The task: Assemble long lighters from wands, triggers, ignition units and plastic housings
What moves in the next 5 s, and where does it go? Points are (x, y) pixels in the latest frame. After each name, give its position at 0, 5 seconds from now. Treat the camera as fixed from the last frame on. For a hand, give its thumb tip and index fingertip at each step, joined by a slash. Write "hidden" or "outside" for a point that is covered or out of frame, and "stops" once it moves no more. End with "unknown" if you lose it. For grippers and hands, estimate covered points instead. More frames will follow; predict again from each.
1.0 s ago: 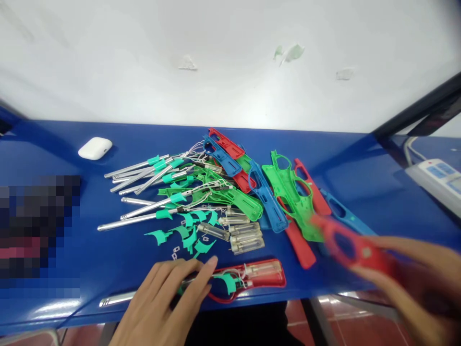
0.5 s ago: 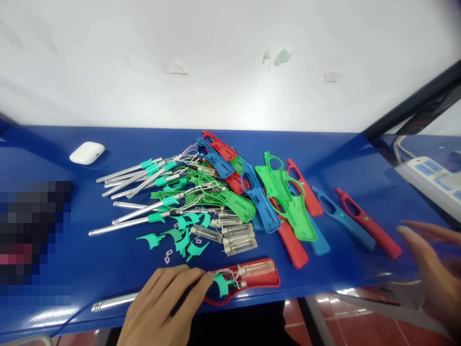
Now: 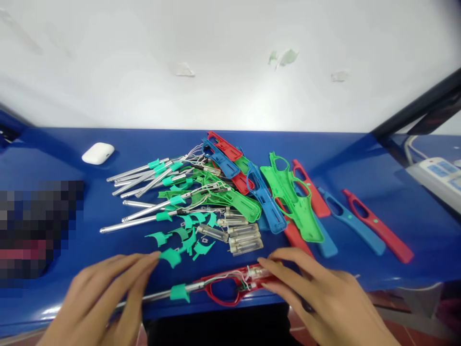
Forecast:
open red lighter housing half: (241, 283) (242, 178)
left hand: (136, 282)/(148, 255) (210, 234)/(209, 199)
right hand: (297, 278)/(259, 265) (312, 203)/(317, 189)

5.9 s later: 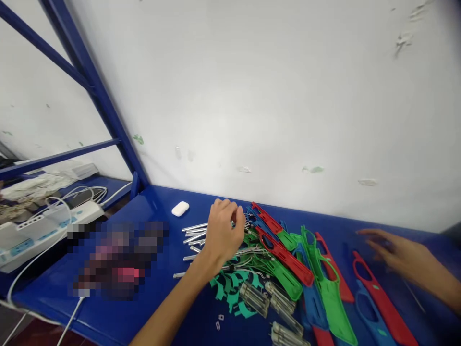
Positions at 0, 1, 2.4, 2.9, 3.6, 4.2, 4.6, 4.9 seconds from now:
thin metal rod: (414, 296) (414, 296) (414, 296) (414, 296) (407, 300) (446, 341) outside outside

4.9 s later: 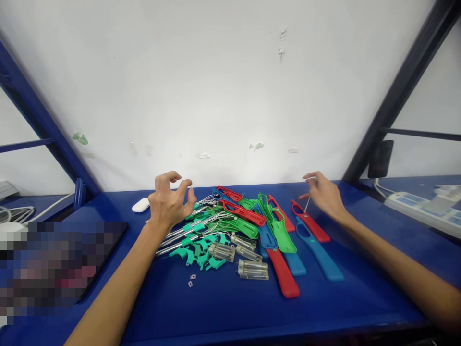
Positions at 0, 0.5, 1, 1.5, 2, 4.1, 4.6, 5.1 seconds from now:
open red lighter housing half: (243, 213) (243, 213) (243, 213) (243, 213) (244, 213) (227, 320) (230, 321) (231, 321)
thin metal rod: (307, 205) (306, 203) (304, 206) (299, 206) (295, 206) (307, 291) stops
left hand: (193, 188)/(186, 176) (192, 185)/(185, 173) (190, 183)/(182, 172) (181, 232)/(177, 224) (188, 239)/(184, 229) unknown
right hand: (299, 182)/(303, 177) (298, 178)/(301, 173) (297, 177)/(298, 175) (280, 181)/(277, 176) (252, 221)/(258, 214) (255, 334)/(246, 291) (257, 332)/(246, 295) (259, 332)/(246, 295)

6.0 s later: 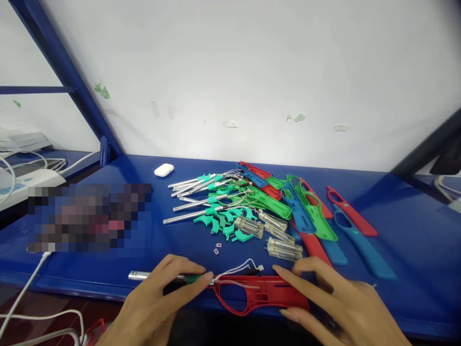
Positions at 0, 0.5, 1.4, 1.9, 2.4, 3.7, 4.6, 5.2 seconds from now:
open red lighter housing half: (261, 292) (261, 292) (260, 292) (261, 292) (258, 288) (259, 284) stops
metal wand with green collar and wired igniter: (173, 277) (176, 276) (172, 279) (155, 282) stops
left hand: (176, 299)/(211, 279) (188, 277)/(212, 283) (197, 306)/(207, 286) (215, 284)/(219, 277) (202, 289)/(230, 280) (192, 293)/(229, 266) (233, 236)/(240, 235) (237, 239)/(243, 235)
right hand: (295, 307)/(277, 270) (295, 309)/(278, 271) (293, 306)/(278, 270) (273, 273)/(255, 261) (260, 260)/(248, 257) (290, 284)/(262, 291) (281, 294)/(262, 287) (268, 288)/(256, 284)

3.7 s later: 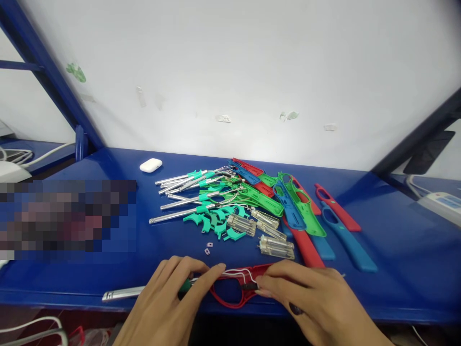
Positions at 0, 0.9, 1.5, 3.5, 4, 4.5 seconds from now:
metal wand with green collar and wired igniter: (140, 290) (140, 291) (140, 291) hidden hidden (133, 314)
green plastic trigger: (232, 235) (234, 235) (230, 234) hidden hidden (234, 288)
left hand: (180, 297)/(220, 267) (225, 235)/(232, 234) (229, 239)/(236, 234) unknown
right hand: (282, 283)/(254, 292) (273, 294)/(254, 287) (261, 288)/(248, 284) (264, 289)/(253, 285) (262, 293)/(254, 290) (262, 292)/(252, 287)

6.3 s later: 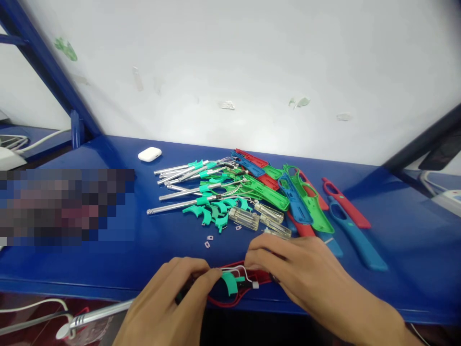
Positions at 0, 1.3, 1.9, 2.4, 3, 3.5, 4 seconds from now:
open red lighter housing half: (249, 278) (249, 273) (248, 273) (250, 268) (250, 267) (252, 267) (255, 269)
right hand: (276, 257)/(252, 270) (267, 281)/(248, 286) (283, 273)/(245, 282) (293, 274)/(247, 279) (279, 265)/(246, 279) (279, 277)/(245, 281) (275, 285)/(246, 275)

